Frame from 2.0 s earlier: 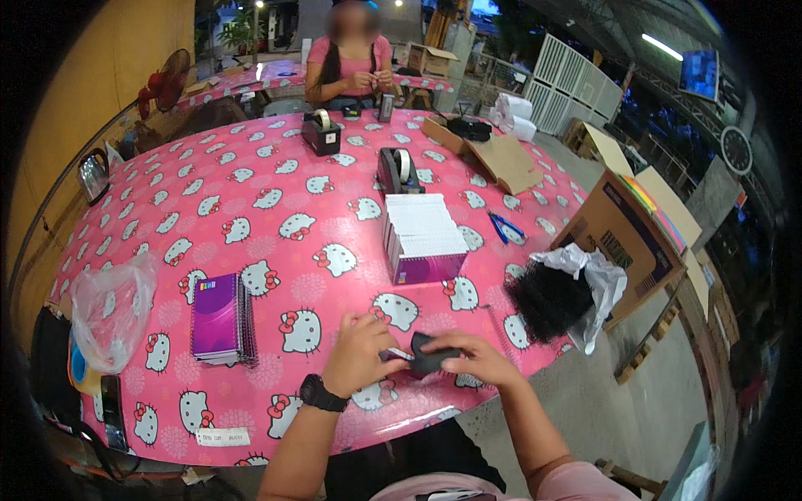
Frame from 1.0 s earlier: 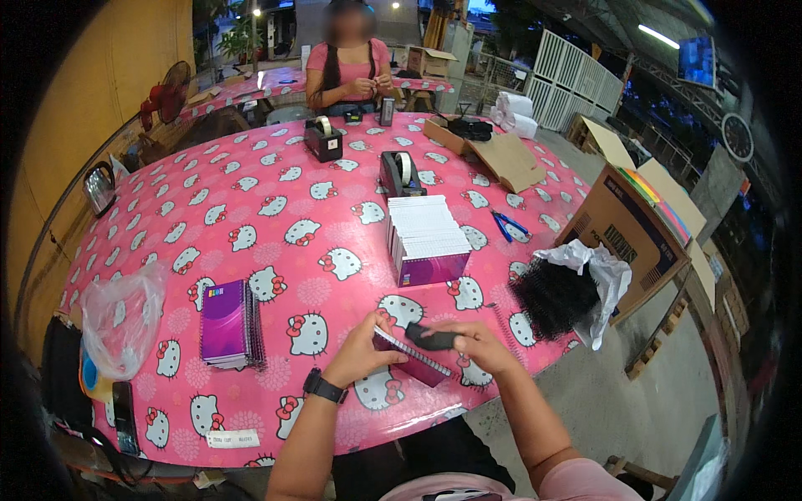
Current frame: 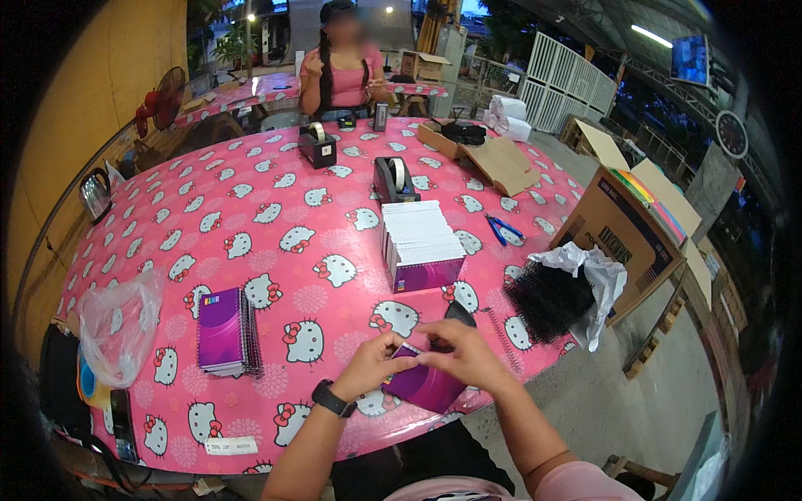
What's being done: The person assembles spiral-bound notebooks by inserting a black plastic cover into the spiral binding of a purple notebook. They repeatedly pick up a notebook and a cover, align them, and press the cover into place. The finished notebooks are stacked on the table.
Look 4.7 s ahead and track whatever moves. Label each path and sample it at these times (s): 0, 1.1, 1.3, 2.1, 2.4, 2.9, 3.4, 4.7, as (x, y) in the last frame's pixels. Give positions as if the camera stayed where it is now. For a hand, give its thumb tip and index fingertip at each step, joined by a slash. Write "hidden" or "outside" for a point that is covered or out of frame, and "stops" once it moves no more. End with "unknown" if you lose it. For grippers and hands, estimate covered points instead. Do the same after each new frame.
purple spiral notebook: (426, 380) (418, 376) (419, 376) (425, 388) (392, 384) (216, 325) stops
left hand: (411, 362)/(409, 351) (405, 339)/(407, 334) (407, 341)/(407, 336) (405, 346)/(402, 341) (365, 352)/(367, 343) (180, 351)/(176, 343) (197, 354)/(191, 350) (259, 315)/(214, 270)
right hand: (422, 357)/(422, 338) (412, 343)/(415, 332) (408, 340)/(418, 334) (409, 346)/(412, 340) (425, 370)/(419, 347) (427, 373)/(425, 366) (427, 375)/(424, 370) (423, 392)/(423, 387)

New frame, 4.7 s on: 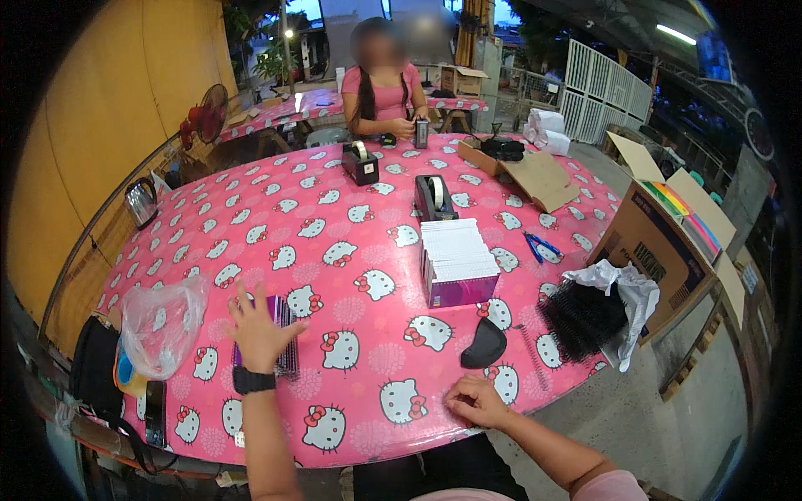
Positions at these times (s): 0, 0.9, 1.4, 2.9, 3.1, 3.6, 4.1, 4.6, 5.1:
purple spiral notebook: hidden (458, 293) (433, 304) (411, 342) stops
black spiral binding coil: hidden hidden hidden (543, 334) (543, 330) (543, 326) (548, 324) (504, 352) (484, 357)
left hand: (299, 324)/(258, 281) (380, 309)/(380, 312) (401, 320)/(395, 302) (421, 345)/(438, 330) (423, 346)/(443, 331) (436, 342)/(441, 333) (433, 344)/(439, 337) (439, 348)/(441, 339) (440, 352)/(441, 341)
right hand: (450, 404)/(451, 399) (475, 285)/(476, 274) (459, 306)/(461, 295) (548, 336)/(556, 318) (549, 337)/(557, 320) (548, 329)/(553, 321) (551, 324)/(555, 304) (485, 344)/(476, 328) (465, 347)/(465, 340)

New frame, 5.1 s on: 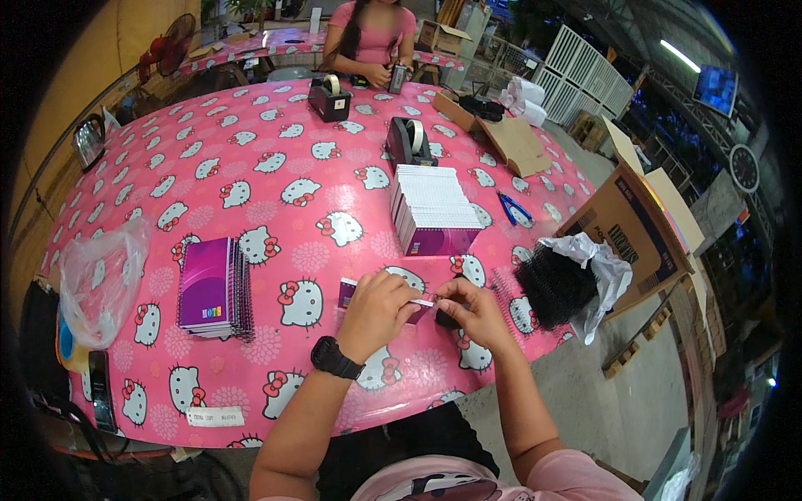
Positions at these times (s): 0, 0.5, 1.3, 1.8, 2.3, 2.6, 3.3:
black curved pad: (447, 316) (447, 316) (457, 306) (459, 309) (457, 307) (438, 297) (435, 301)
purple spiral notebook: (385, 302) (387, 303) (384, 303) (392, 315) (400, 317) (398, 314) (401, 321)
black spiral binding coil: (460, 317) (462, 317) (458, 333) (446, 327) (431, 320) (411, 311) (407, 303)
left hand: (414, 308)/(417, 297) (417, 309)/(417, 297) (429, 322)/(424, 312) (406, 321)/(396, 305) (409, 323)/(400, 304) (409, 324)/(408, 270) (396, 307)/(384, 259)
right hand: (440, 305)/(439, 297) (438, 306)/(434, 288) (454, 334)/(461, 288) (474, 314)/(452, 302) (475, 312)/(445, 306) (440, 307)/(429, 300) (453, 300)/(431, 297)

